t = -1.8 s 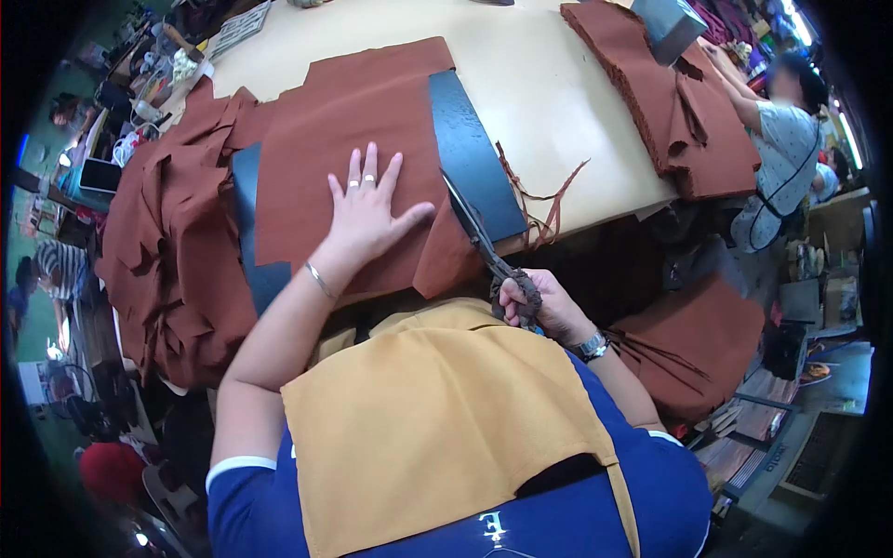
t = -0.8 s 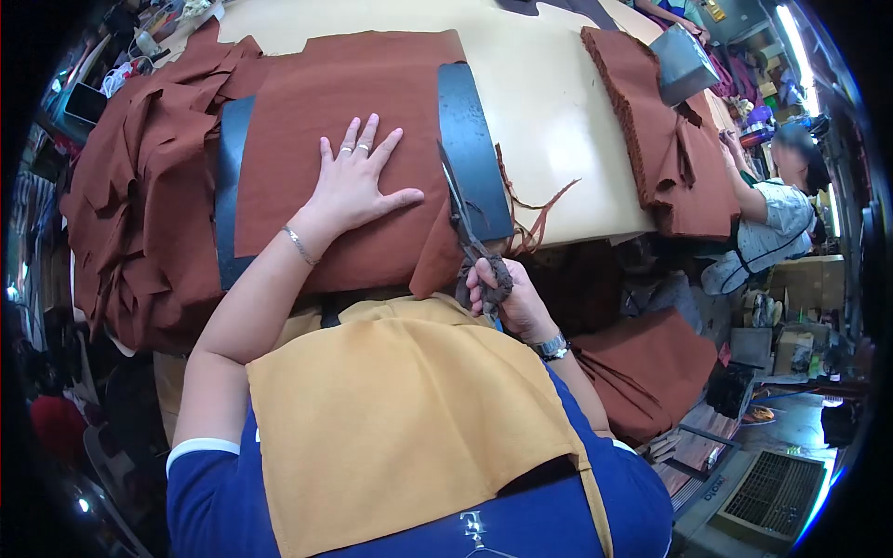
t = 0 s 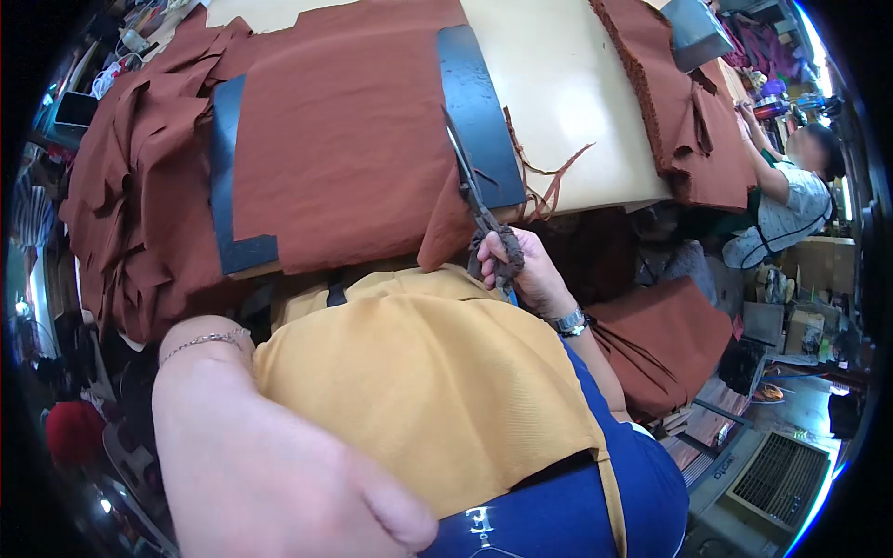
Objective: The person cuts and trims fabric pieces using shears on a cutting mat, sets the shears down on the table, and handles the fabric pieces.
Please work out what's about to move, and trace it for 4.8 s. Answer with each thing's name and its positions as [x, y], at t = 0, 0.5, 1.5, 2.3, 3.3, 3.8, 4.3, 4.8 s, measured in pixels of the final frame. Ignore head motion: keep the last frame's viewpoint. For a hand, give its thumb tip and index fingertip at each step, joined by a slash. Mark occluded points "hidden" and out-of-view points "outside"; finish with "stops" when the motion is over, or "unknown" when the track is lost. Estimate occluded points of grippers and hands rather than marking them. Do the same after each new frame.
large shears with wrapped handles: [483, 213] [495, 246] [480, 206] [481, 208] [477, 197] [478, 196] [477, 199] [477, 209]
left hand: outside [484, 319]/[501, 210] unknown
right hand: [488, 232]/[484, 255] [491, 232]/[487, 255] [488, 214]/[481, 243] [486, 222]/[483, 246] [478, 216]/[478, 241] [476, 210]/[478, 238] [476, 215]/[481, 242] [478, 229]/[473, 246]

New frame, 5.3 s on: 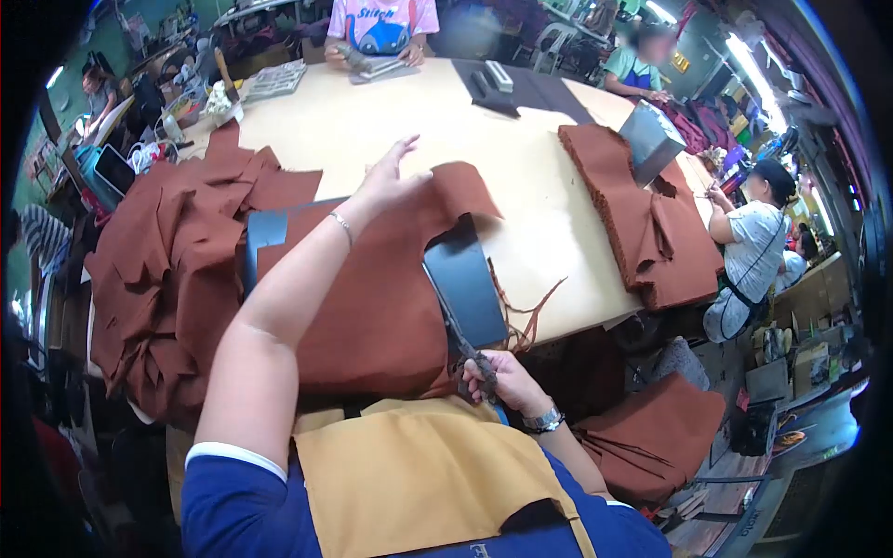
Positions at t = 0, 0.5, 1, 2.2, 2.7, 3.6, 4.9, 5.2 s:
rust-brown fabric panel: [374, 290] hidden hidden hidden [390, 314] [374, 315] [363, 311] [363, 311]
right hand: [469, 362]/[467, 377] [470, 355]/[469, 371] [470, 356]/[470, 372] [469, 354]/[468, 369] [468, 351]/[466, 369] [461, 353]/[457, 376] [450, 359]/[450, 378] [451, 359]/[451, 378]

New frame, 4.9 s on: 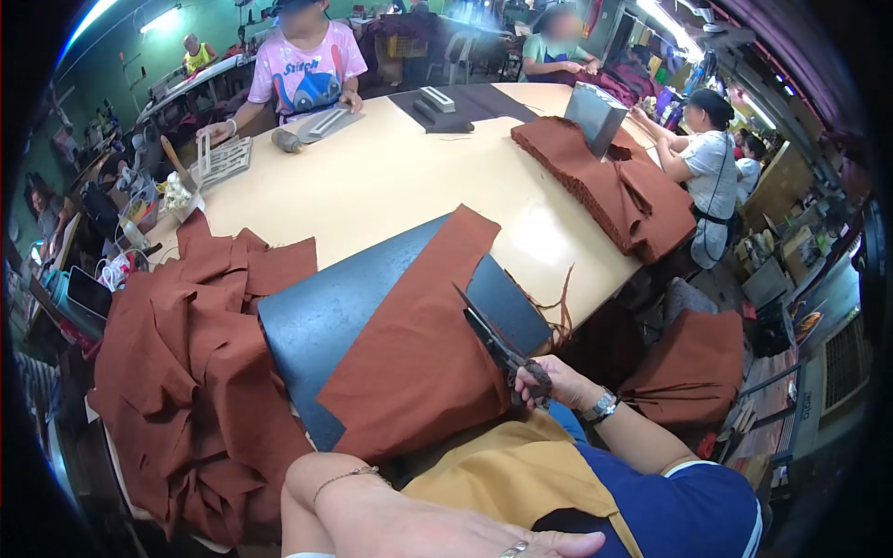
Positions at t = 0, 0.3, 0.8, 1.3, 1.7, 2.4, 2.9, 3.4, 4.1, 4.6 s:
rust-brown fabric panel: [419, 356] [419, 356] [419, 356] [419, 356] [458, 354] [457, 357] [455, 365] [453, 373] [462, 374] [476, 386]
left hand: outside outside outside [476, 323]/[449, 261] [446, 332]/[415, 277] [455, 336]/[432, 284] unknown
right hand: [518, 370]/[522, 387] [519, 370]/[522, 387] [519, 372]/[521, 384] [521, 367]/[524, 385] [538, 361]/[530, 386] [518, 374]/[517, 392] [513, 375]/[516, 394] [517, 376]/[517, 396] [514, 372]/[512, 393] [511, 370]/[508, 391]

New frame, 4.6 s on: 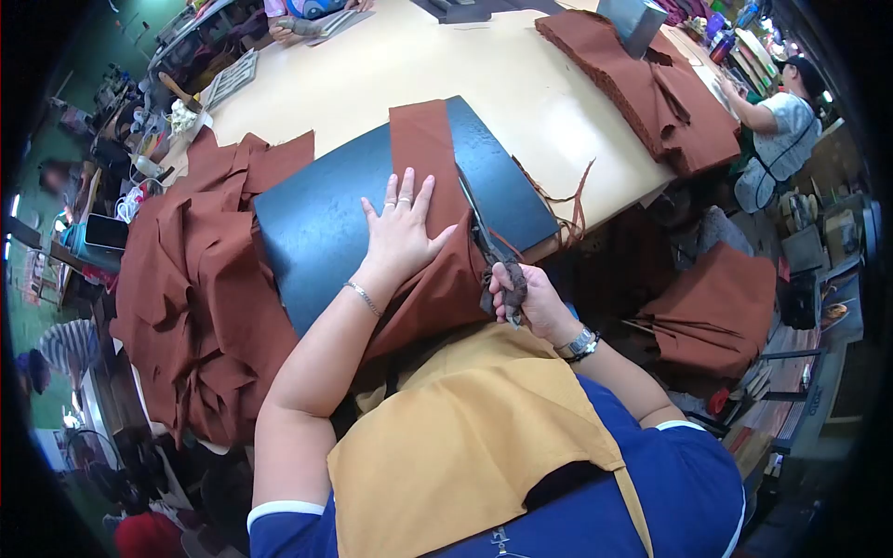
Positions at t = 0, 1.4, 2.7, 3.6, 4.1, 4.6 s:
large shears with wrapped handles: [491, 251] [544, 235] [539, 225] [573, 155] [582, 131] [555, 193]
rust-brown fabric panel: [433, 272] [396, 277] [401, 280] [388, 259] [414, 248] [392, 271]
left hand: [448, 228]/[428, 178] [422, 236]/[444, 215] [432, 248]/[456, 227] [414, 176]/[427, 155] [429, 132]/[419, 109] [426, 213]/[449, 184]
right hand: [499, 264]/[496, 288] [569, 245]/[567, 271] [556, 244]/[562, 259] [577, 172]/[574, 180] [580, 147]/[574, 153] [581, 192]/[583, 217]

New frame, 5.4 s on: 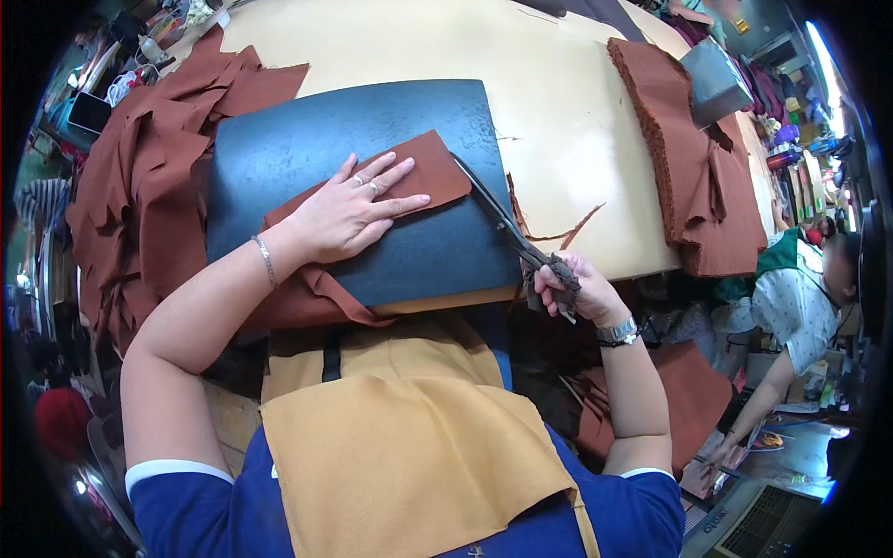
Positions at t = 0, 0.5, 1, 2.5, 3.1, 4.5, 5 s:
large shears with wrapped handles: [526, 247] [524, 242] [523, 238] [615, 199] [619, 192] [629, 181] [629, 181]
rust-brown fabric panel: [328, 265] [328, 267] [328, 269] [373, 217] [209, 205] [157, 168] [157, 168]
bunch of thin fabric trimmings: [551, 237] [551, 237] [551, 237] [551, 237] [551, 237] [532, 248] [538, 250]
right hand: [539, 269]/[541, 285] [535, 267]/[538, 280] [528, 256]/[533, 273] [604, 216]/[594, 215] [610, 214]/[597, 217] [540, 232]/[582, 210] [503, 156]/[505, 137]

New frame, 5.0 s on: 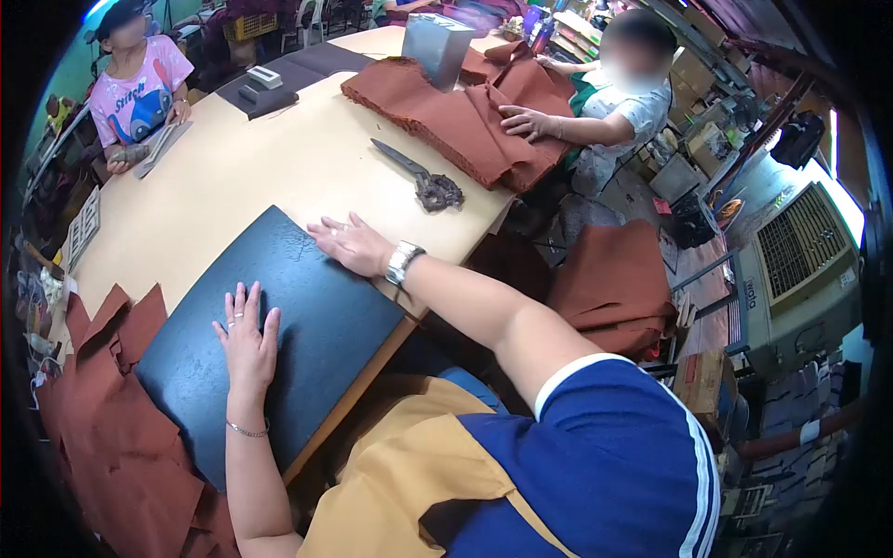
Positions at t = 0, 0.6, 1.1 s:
right hand: [321, 245]/[315, 230] [489, 348]/[484, 334] [602, 302]/[604, 292]

